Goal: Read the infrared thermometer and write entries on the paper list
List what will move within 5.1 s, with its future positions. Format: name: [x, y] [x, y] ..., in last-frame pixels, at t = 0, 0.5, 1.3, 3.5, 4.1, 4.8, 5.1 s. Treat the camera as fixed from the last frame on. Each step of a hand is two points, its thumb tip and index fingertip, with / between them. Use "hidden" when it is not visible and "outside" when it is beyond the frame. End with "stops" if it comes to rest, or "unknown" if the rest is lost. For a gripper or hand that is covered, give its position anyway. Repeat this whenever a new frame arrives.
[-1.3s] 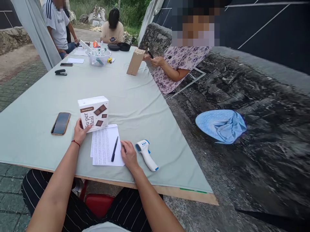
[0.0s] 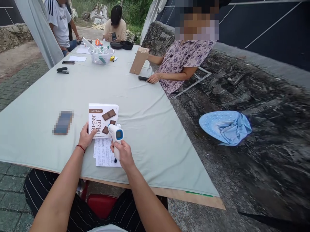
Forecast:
white and blue infrared thermometer: [116, 137] [109, 139] [109, 141] [152, 151] stops
black pen: [116, 159] [116, 159] [116, 159] [116, 151] [140, 165] [136, 167] [131, 170]
right hand: [115, 142]/[114, 145] [105, 142]/[104, 144] [105, 143]/[105, 144] [123, 145]/[118, 143] [126, 154]/[126, 154] [120, 161]/[119, 160] [118, 166]/[118, 169]

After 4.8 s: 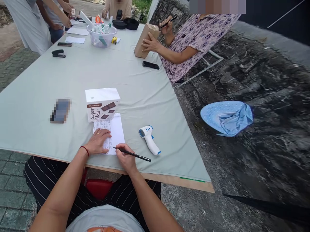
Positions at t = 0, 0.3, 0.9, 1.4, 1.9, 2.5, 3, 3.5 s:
black pen: [132, 154] [127, 158] [124, 158] [123, 158] [127, 158] stops
right hand: [116, 149]/[115, 148] [114, 154]/[114, 156] [113, 153]/[113, 157] [113, 153]/[112, 157] [114, 153]/[114, 156] stops

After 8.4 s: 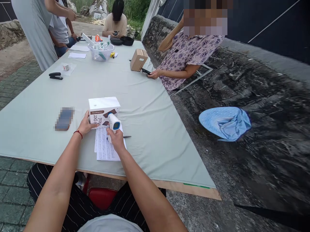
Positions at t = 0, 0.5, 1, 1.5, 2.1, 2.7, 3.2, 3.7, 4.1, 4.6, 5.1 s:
white Super Meal box: [104, 112] [105, 119] [104, 119] [104, 119] [105, 119] [105, 117] [101, 109] [104, 109] stops
white and blue infrared thermometer: [114, 125] [116, 125] [114, 124] [115, 124] [127, 134] [144, 143] [148, 141] [152, 147] stops
black pen: [124, 137] [124, 137] [124, 137] [124, 137] [124, 137] [124, 137] [124, 137] [118, 137] [144, 156] [135, 165] [131, 165]
left hand: [100, 125]/[94, 112] [97, 123]/[96, 117] [100, 127]/[95, 118] [99, 127]/[95, 118] [100, 128]/[95, 119] [99, 127]/[93, 120] [98, 120]/[90, 110] unknown
right hand: [107, 128]/[107, 127] [108, 127]/[107, 127] [107, 126]/[107, 128] [107, 126]/[107, 129] [121, 136]/[120, 138] [136, 145]/[134, 144] [142, 145]/[147, 138] [127, 139]/[123, 138] [130, 149]/[130, 149] [121, 160]/[121, 162] [119, 161]/[119, 164]

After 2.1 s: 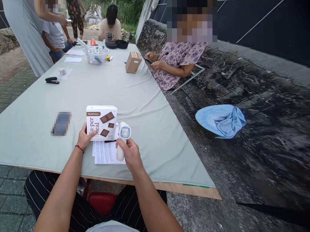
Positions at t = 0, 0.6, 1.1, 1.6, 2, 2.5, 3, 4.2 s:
white Super Meal box: [101, 122] [101, 121] [97, 113] [101, 113] stops
white and blue infrared thermometer: [124, 137] [141, 146] [145, 143] [150, 149] stops
black pen: [113, 141] [113, 141] [113, 141] [116, 140] [142, 159] [134, 169] [130, 169] [129, 169]
left hand: [97, 131]/[93, 122] [96, 130]/[91, 124] [95, 124]/[87, 114] unknown
right hand: [118, 140]/[118, 141] [134, 148]/[132, 146] [141, 147]/[145, 139] [125, 141]/[122, 141] [128, 152]/[129, 152] [120, 164]/[120, 165] [118, 165]/[118, 168] [119, 165]/[119, 168]

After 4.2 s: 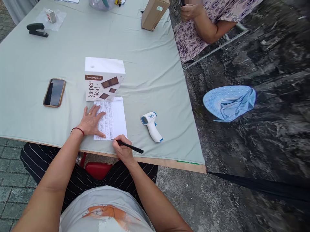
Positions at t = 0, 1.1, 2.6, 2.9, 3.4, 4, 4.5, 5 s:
white Super Meal box: [104, 79] [104, 79] [99, 81] [98, 83] [104, 90] stops
white and blue infrared thermometer: [152, 126] [152, 126] [145, 118] [147, 118] [113, 115] [110, 113] [111, 113] [112, 115]
black pen: [128, 146] [128, 146] [120, 116] stops
right hand: [116, 141]/[115, 143] [116, 141]/[116, 143] [137, 122]/[146, 115] [141, 121]/[146, 119] [105, 120]/[105, 122] [102, 116]/[103, 117] [103, 116]/[103, 117] [107, 117]/[105, 117]

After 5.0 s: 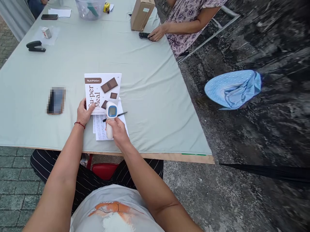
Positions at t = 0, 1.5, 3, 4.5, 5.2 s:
white Super Meal box: [102, 93] [93, 87] [96, 87] stops
white and blue infrared thermometer: [111, 116] [157, 124] stops
black pen: [118, 115] [114, 116] [130, 145] [134, 145] [135, 150]
left hand: [95, 104]/[91, 99] [93, 107]/[79, 94] [109, 137]/[97, 120] stops
right hand: [107, 119]/[105, 118] [128, 117]/[124, 110] [118, 141]/[117, 144] [120, 141]/[119, 143] [123, 138]/[122, 137]

